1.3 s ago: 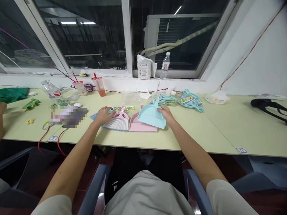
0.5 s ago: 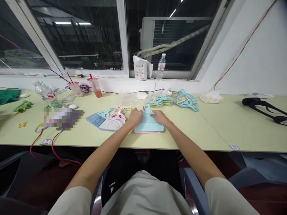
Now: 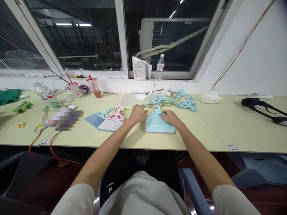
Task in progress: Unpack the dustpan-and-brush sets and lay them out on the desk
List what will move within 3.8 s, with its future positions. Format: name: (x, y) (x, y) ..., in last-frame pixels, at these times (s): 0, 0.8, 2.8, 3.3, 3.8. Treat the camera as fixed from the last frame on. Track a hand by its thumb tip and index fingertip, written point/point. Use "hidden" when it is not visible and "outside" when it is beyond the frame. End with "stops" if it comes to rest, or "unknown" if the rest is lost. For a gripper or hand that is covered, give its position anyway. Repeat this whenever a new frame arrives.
pink brush with white bristles: (113, 121) (111, 123) (130, 123) stops
left hand: (146, 110)/(145, 108) (111, 118)/(111, 118) (129, 116)/(129, 117) (129, 116)/(130, 116) (129, 115)/(129, 115)
right hand: (161, 114)/(161, 114) (116, 135)/(119, 115) unknown

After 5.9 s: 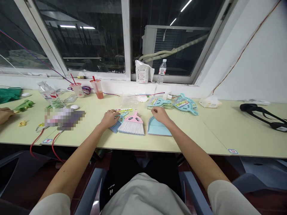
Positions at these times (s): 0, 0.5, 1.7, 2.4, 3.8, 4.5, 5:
teal dustpan-and-brush set: (159, 102) (158, 102) hidden (143, 104) (144, 107) (140, 112) (139, 113)
colorful paper label card: (153, 102) (154, 102) hidden (137, 104) (138, 108) (134, 114) (133, 115)
clear plastic packaging bag: (157, 102) (157, 102) hidden (142, 104) (143, 107) (140, 113) (139, 114)
left hand: (119, 116)/(120, 114) (121, 104)/(124, 104) (118, 113)/(120, 114) (132, 109)/(130, 104) (129, 111)/(131, 110) (128, 107)/(126, 107) (127, 107)/(129, 105)
right hand: (153, 111)/(152, 113) (167, 104)/(166, 105) unknown

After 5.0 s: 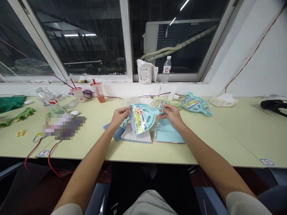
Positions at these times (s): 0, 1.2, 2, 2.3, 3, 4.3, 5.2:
teal dustpan-and-brush set: (144, 118) (158, 102) (157, 105) (157, 105) (157, 106) (153, 107) (125, 94)
colorful paper label card: (138, 119) (126, 114) (127, 113) (127, 113) (128, 113) hidden (127, 114)
clear plastic packaging bag: (144, 118) (158, 104) (157, 105) (157, 105) (157, 107) (155, 108) (151, 101)
left hand: (131, 111)/(133, 109) (118, 115)/(117, 115) (121, 113)/(119, 112) unknown
right hand: (160, 107)/(162, 107) (176, 103)/(179, 101) (175, 104)/(177, 102) (174, 103)/(177, 102) (174, 103)/(176, 102) (171, 104)/(173, 103) (163, 98)/(163, 99)

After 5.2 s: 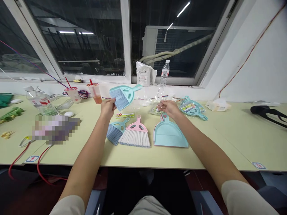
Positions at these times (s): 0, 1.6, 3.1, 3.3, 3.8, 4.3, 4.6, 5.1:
teal dustpan-and-brush set: (123, 96) (119, 100) (117, 100) stops
clear plastic packaging bag: (150, 104) (132, 106) (131, 106) (130, 106) (129, 108) stops
left hand: (118, 98)/(113, 101) (114, 102)/(111, 106) (111, 103)/(110, 106) (110, 103)/(109, 106) stops
right hand: (161, 102)/(161, 102) (138, 105)/(139, 104) (138, 107)/(139, 104) (138, 107)/(139, 104) (137, 107)/(138, 105) (136, 106)/(138, 104) stops

